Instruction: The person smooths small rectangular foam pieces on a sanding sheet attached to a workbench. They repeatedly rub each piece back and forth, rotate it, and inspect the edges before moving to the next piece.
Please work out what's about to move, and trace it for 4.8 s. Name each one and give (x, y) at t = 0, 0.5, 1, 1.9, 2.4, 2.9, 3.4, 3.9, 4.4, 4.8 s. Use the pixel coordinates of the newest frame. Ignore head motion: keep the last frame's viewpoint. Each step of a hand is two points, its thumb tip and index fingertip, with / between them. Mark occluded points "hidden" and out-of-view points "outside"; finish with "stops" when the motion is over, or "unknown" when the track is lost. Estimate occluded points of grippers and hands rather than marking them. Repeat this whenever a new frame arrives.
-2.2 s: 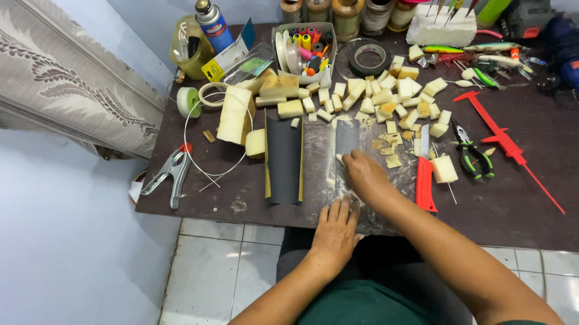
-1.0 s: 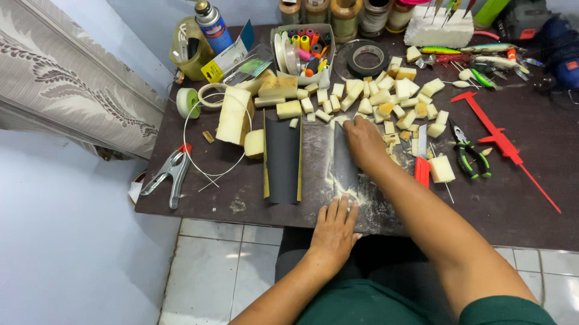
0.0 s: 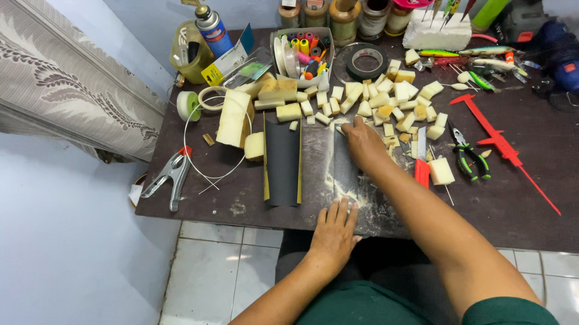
cone-shaped foam piece on a thin stick: (341, 129) (332, 177) (342, 127) (344, 140) (336, 162) (363, 165) (358, 170) (360, 168) stops
left hand: (358, 239)/(356, 205) (359, 238)/(356, 207) (359, 238)/(356, 204) (359, 239)/(356, 205) (360, 238)/(356, 206) (360, 225)/(353, 200) (357, 166)/(357, 161) (360, 163)/(362, 153) (366, 162)/(362, 154) (342, 185)/(343, 180)
right hand: (352, 139)/(345, 131) (334, 186)/(340, 184) (351, 136)/(349, 133) (347, 150)/(348, 152) (342, 166)/(349, 171) (367, 165)/(352, 163) (367, 172)/(362, 168) (354, 183)/(365, 168) (366, 184)/(366, 165) (366, 177)/(358, 167)

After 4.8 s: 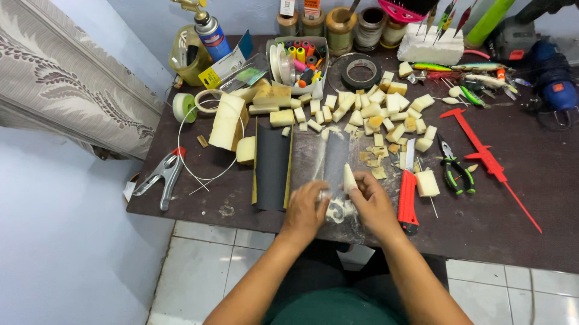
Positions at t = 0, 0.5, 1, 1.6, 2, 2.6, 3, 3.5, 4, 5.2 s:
cone-shaped foam piece on a thin stick: (349, 179) (331, 169) (329, 159) (332, 132) (323, 187) (333, 144) (327, 174) (330, 159) (330, 159) (329, 152)
left hand: (328, 192)/(329, 187) (345, 246)/(337, 212) (344, 244)/(338, 211) stops
right hand: (351, 185)/(344, 175) (333, 179)/(336, 180) (339, 168)/(340, 167) (345, 147)/(339, 138) (332, 193)/(332, 190) (344, 160)/(339, 149) (334, 183)/(334, 179) (334, 164)/(339, 167) (335, 168)/(335, 163) (335, 160)/(337, 158)

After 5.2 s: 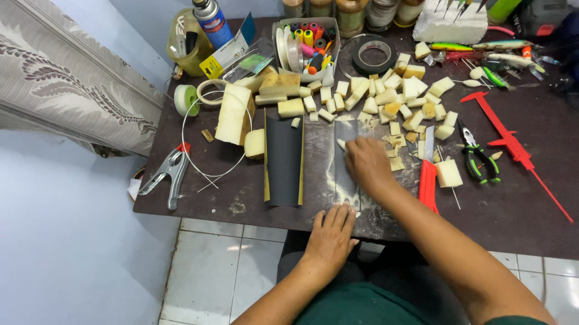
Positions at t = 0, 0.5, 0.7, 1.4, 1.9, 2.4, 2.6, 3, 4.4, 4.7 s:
cone-shaped foam piece on a thin stick: (342, 144) (365, 189) (366, 195) (370, 191) (366, 190) (365, 190) (362, 191) (363, 191) (335, 184) (341, 130)
left hand: (356, 242)/(353, 210) (349, 227)/(353, 210) (348, 201)/(353, 195) (376, 201)/(374, 188) (371, 197)/(364, 188) (372, 199)/(360, 193) (369, 197)/(363, 188) (374, 196)/(361, 188) (362, 248)/(348, 216) (364, 247)/(350, 211)
right hand: (348, 153)/(350, 151) (373, 191)/(360, 183) (377, 193)/(364, 187) (364, 198)/(370, 175) (361, 199)/(367, 182) (359, 198)/(364, 182) (364, 196)/(361, 180) (359, 196)/(366, 181) (343, 190)/(348, 191) (354, 144)/(347, 133)

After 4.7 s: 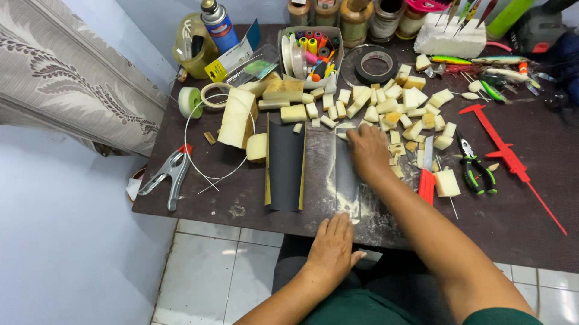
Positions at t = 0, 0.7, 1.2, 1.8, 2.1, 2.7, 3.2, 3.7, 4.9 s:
cone-shaped foam piece on a thin stick: (343, 136) (339, 153) (335, 192) (373, 191) (370, 191) (355, 196) (343, 176) (340, 172) (370, 185)
left hand: (364, 254)/(350, 217) (362, 255)/(350, 216) (361, 256)/(350, 215) (351, 192)/(362, 189) (374, 190)/(373, 179) (352, 208)/(350, 192) (345, 182)/(344, 161) (342, 177)/(338, 155) (372, 192)/(374, 174)
right hand: (356, 151)/(349, 140) (346, 163)/(345, 156) (343, 193)/(348, 191) (380, 191)/(374, 190) (387, 193)/(376, 190) (368, 202)/(354, 183) (373, 201)/(370, 193) (341, 202)/(359, 181) (376, 161)/(375, 166)

